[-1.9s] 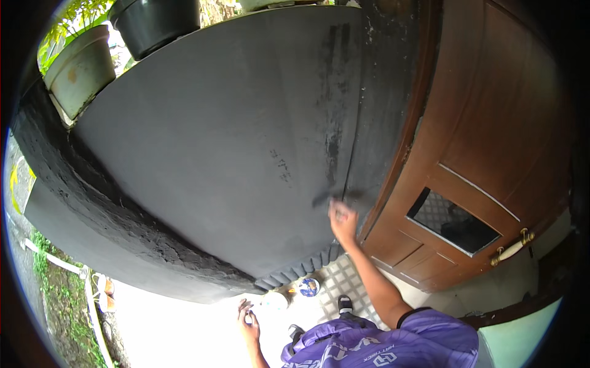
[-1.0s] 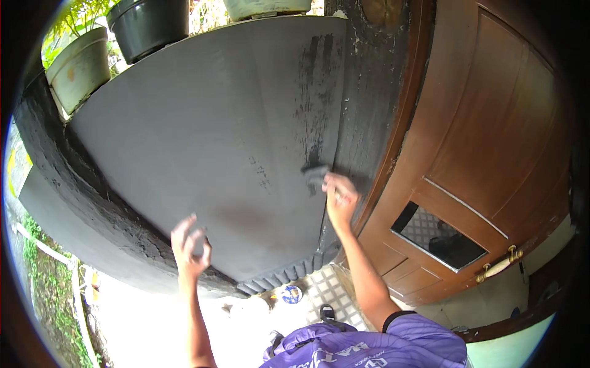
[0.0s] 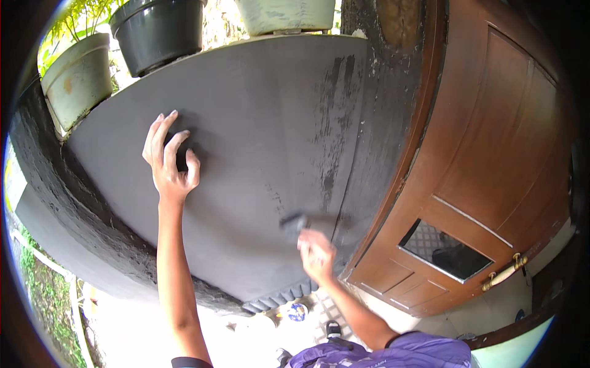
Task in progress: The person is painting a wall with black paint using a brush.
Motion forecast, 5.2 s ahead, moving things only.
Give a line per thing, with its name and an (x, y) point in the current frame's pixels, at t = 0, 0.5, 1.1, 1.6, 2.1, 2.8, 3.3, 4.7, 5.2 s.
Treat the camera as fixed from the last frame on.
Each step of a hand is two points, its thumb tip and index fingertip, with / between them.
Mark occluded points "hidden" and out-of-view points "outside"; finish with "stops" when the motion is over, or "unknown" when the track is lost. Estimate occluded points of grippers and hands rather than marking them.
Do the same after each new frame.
paintbrush with red-tipped handle: (301, 231) (327, 126) (369, 154) (319, 254) (362, 95) (370, 357) outside hidden outside
left hand: (185, 153)/(185, 133) (184, 152)/(186, 134) (184, 147)/(186, 131) (183, 146)/(183, 131) (183, 149)/(184, 134) (172, 144)/(175, 127) (273, 341)/(272, 335) outside outside
right hand: (305, 241)/(303, 241) (334, 142)/(330, 134) (383, 157)/(374, 158) (320, 253)/(322, 261) (384, 112)/(371, 108) (371, 354)/(371, 357) outside unknown

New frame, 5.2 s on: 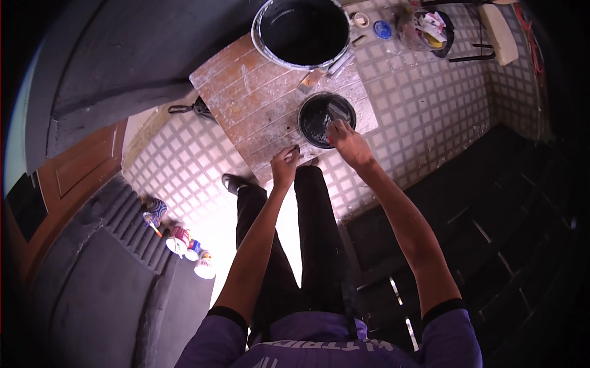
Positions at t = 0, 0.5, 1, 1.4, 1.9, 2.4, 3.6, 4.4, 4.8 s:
paintbrush with red-tipped handle: (336, 118) (344, 125) (331, 126) (312, 150) (319, 155) (317, 147) (294, 194) (148, 272) (123, 265)
left hand: (296, 151)/(296, 146) (297, 141)/(294, 135) (297, 143)/(295, 141) (294, 142)/(297, 139) (290, 141)/(296, 144) (288, 140)/(295, 141) (245, 229)/(253, 224) (240, 294)/(240, 288) (232, 293)/(232, 286)
right hand: (333, 140)/(330, 131) (341, 142)/(342, 134) (328, 144)/(327, 132) (318, 168)/(314, 160) (328, 169)/(322, 157) (319, 159)/(319, 149) (317, 222)/(311, 211) (159, 277)/(165, 274) (124, 268)/(133, 262)

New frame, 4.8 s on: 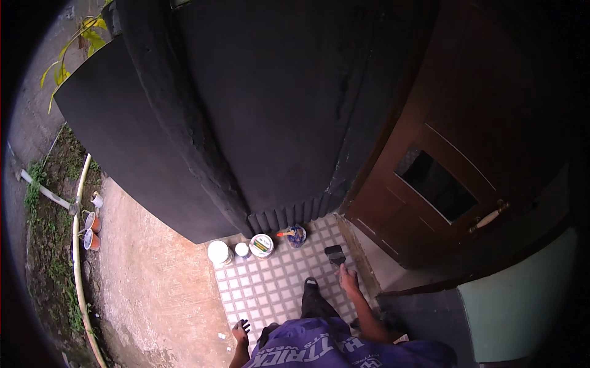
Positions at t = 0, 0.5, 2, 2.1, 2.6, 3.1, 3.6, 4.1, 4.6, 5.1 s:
paintbrush with red-tipped handle: (338, 261) (347, 29) (315, 160) (311, 177) (350, 34) (313, 172) (318, 48) (309, 158) (362, 31) (332, 182)
left hand: (239, 320)/(242, 318) (230, 285)/(234, 282) (241, 235)/(243, 232) (242, 234)/(243, 231) (242, 240)/(245, 237) (236, 245)/(239, 242) (227, 251)/(228, 248) (228, 260)/(228, 256) (245, 253)/(246, 249) (243, 248)/(244, 246)
right hand: (340, 265)/(336, 274) (346, 37)/(353, 25) (316, 166)/(317, 161) (312, 179)/(313, 174) (351, 42)/(356, 37) (313, 174)/(317, 171) (318, 59)/(325, 49) (309, 160)/(312, 170) (370, 38)/(369, 38) (333, 180)/(333, 191)

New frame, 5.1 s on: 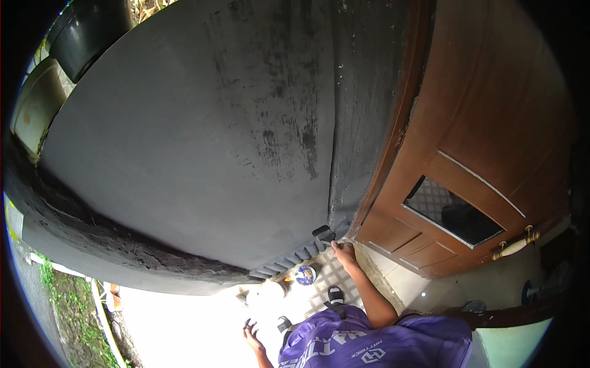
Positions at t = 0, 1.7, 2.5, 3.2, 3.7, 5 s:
paintbrush with red-tipped handle: (329, 239) (388, 27) (362, 2) outside (355, 23) (349, 267)
left hand: (246, 326)/(247, 321) (155, 168)/(149, 154) (171, 165)/(168, 155) (166, 168)/(157, 155) (168, 167)/(163, 157) (273, 304)/(270, 296)
right hand: (330, 237)/(332, 249) (394, 49)/(402, 56) outside/(367, 6) outside (374, 22)/(365, 31) (362, 277)/(356, 276)

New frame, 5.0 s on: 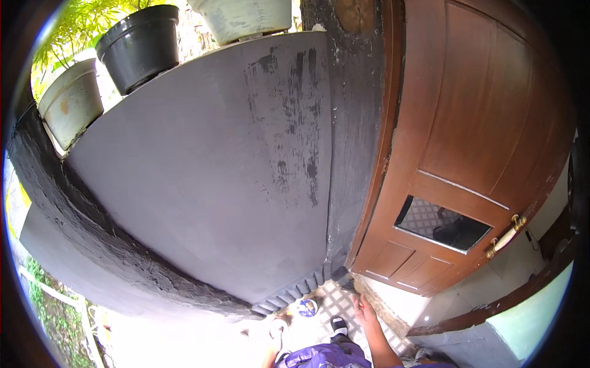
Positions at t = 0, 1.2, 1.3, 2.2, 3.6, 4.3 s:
paintbrush with red-tipped handle: (351, 287) (352, 198) (362, 167) (353, 194) (293, 173) (325, 166)
left hand: (283, 327)/(279, 320) (266, 323)/(264, 317) (269, 320)/(268, 314) (266, 330)/(265, 323) (203, 200)/(206, 194) (201, 195)/(205, 188)
right hand: (364, 294)/(359, 295) (355, 207)/(351, 209) (364, 175)/(362, 177) (355, 200)/(356, 198) (294, 187)/(299, 178) (322, 182)/(327, 178)

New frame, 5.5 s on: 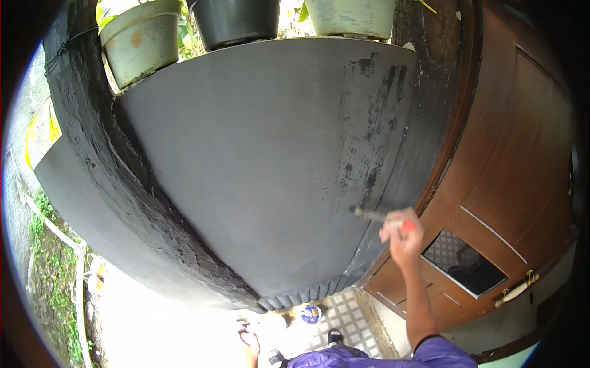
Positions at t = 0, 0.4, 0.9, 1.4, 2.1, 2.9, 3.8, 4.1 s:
paintbrush with red-tipped handle: (378, 217) (385, 76) (319, 211) (347, 154) (343, 294) outside outside hidden
left hand: (248, 331)/(241, 323) (251, 342)/(251, 337) (255, 351)/(253, 345) (269, 344)/(275, 338) (281, 346)/(287, 341) (295, 353)/(307, 350) outside outside
right hand: (389, 222)/(390, 222) (389, 91)/(399, 95) (318, 227)/(328, 231) (359, 156)/(360, 154) (341, 299)/(348, 298) outside outside unknown

